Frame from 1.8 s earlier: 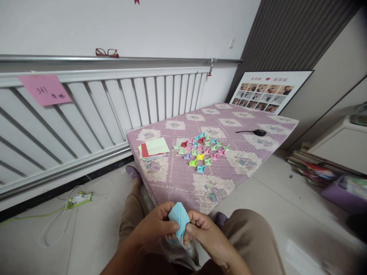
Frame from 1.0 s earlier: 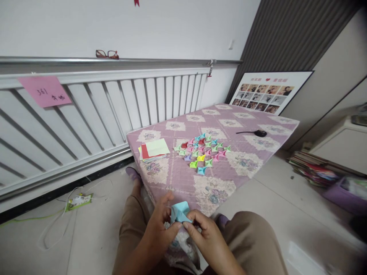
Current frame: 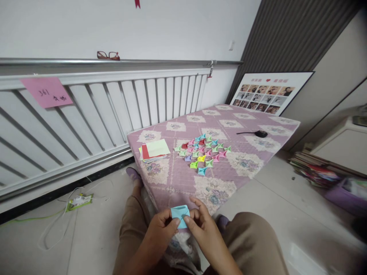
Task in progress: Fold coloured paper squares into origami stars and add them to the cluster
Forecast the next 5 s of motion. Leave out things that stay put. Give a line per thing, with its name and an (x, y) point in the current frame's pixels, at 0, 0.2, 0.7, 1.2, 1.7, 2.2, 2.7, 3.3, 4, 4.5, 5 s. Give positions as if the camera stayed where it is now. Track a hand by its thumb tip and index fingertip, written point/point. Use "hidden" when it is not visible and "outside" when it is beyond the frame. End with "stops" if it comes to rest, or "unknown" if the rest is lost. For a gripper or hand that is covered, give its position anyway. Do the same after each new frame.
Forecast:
light blue origami paper: (181, 216) (183, 220) (185, 222) (182, 215) (183, 216) (183, 211) stops
left hand: (182, 220)/(183, 221) (183, 224)/(186, 224) (183, 230)/(184, 236) (183, 220)/(182, 226) (179, 214)/(182, 211) (177, 208)/(179, 207) (178, 208)/(178, 210) (178, 219)/(181, 214) (176, 222)/(182, 216) (178, 213)/(178, 206) (177, 212)/(179, 210)
right hand: (184, 214)/(186, 204) (184, 214)/(186, 223) (183, 214)/(184, 220) (186, 212)/(186, 216) (185, 212)/(188, 216) (188, 209)/(185, 208) (188, 211)/(189, 214) (189, 218)/(186, 217) (190, 213)/(188, 210) (190, 213)/(188, 208) (190, 213)/(188, 211)

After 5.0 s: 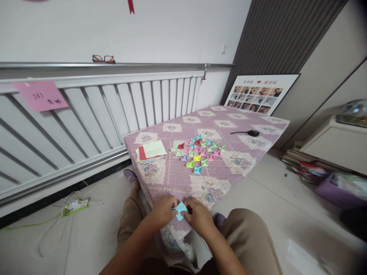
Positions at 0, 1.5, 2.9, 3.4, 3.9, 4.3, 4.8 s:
left hand: (174, 211)/(176, 209) (170, 211)/(168, 215) (171, 216)/(175, 210) (172, 212)/(176, 212) (174, 208)/(177, 212) (173, 209)/(176, 202) (171, 210)/(176, 211)
right hand: (186, 211)/(184, 209) (181, 208)/(185, 213) (181, 215)/(176, 209) (180, 212)/(177, 209) (181, 208)/(181, 211) (184, 207)/(180, 207) (184, 210)/(182, 214)

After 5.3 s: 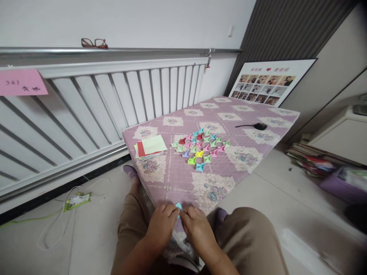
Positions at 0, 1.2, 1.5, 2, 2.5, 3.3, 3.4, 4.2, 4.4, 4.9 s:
left hand: (175, 217)/(180, 211) (168, 216)/(178, 208) (172, 212)/(177, 212) (173, 209)/(176, 213) (172, 206)/(173, 210) (172, 204)/(170, 203) (173, 204)/(170, 203) (173, 210)/(177, 209) (173, 208)/(178, 209) (173, 215)/(177, 208)
right hand: (183, 217)/(179, 215) (185, 216)/(176, 210) (184, 215)/(177, 210) (181, 211)/(180, 213) (181, 206)/(183, 211) (181, 204)/(184, 208) (181, 204)/(184, 208) (179, 201)/(181, 202) (180, 207)/(179, 207) (181, 215)/(177, 207)

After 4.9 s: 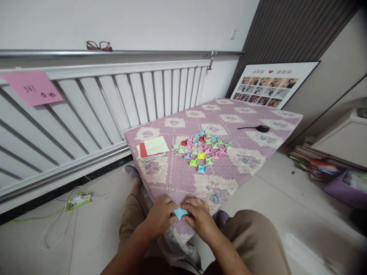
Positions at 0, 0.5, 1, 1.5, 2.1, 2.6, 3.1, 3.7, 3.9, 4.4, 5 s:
light blue origami paper: (180, 212) (182, 208) (182, 213) (182, 215) (182, 214) (182, 215) (181, 220) (183, 222) (184, 220) (185, 216) (186, 213)
left hand: (175, 217)/(179, 210) (176, 206)/(178, 209) (179, 210)/(179, 214) (178, 210)/(178, 214) (178, 224)/(183, 214) (173, 221)/(182, 213) (178, 220)/(181, 213) (181, 216)/(180, 213) (182, 215)/(183, 215) (181, 215)/(183, 213) (181, 211)/(184, 214)
right hand: (183, 217)/(180, 209) (183, 209)/(181, 208) (188, 212)/(187, 215) (187, 212)/(187, 215) (189, 219)/(183, 214) (186, 213)/(185, 213) (186, 222)/(188, 223) (186, 224)/(184, 221) (189, 220)/(186, 221) (191, 218)/(190, 221) (190, 212)/(189, 217)

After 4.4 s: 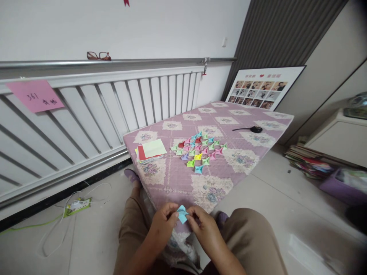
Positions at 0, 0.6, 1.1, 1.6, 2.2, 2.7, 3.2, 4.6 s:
light blue origami paper: (182, 214) (183, 212) (183, 213) (181, 209) (180, 208) (180, 208) (178, 210) (213, 182)
left hand: (178, 213)/(181, 211) (179, 210)/(181, 213) (178, 210)/(180, 214) (169, 210)/(173, 211) (170, 210)/(174, 212) (171, 211)/(176, 211) (172, 211)/(177, 213) (190, 183)/(194, 180)
right hand: (187, 215)/(186, 218) (187, 211)/(186, 215) (187, 210)/(185, 214) (192, 210)/(191, 215) (191, 211)/(189, 211) (188, 209)/(182, 208) (185, 208)/(180, 209) (223, 188)/(220, 189)

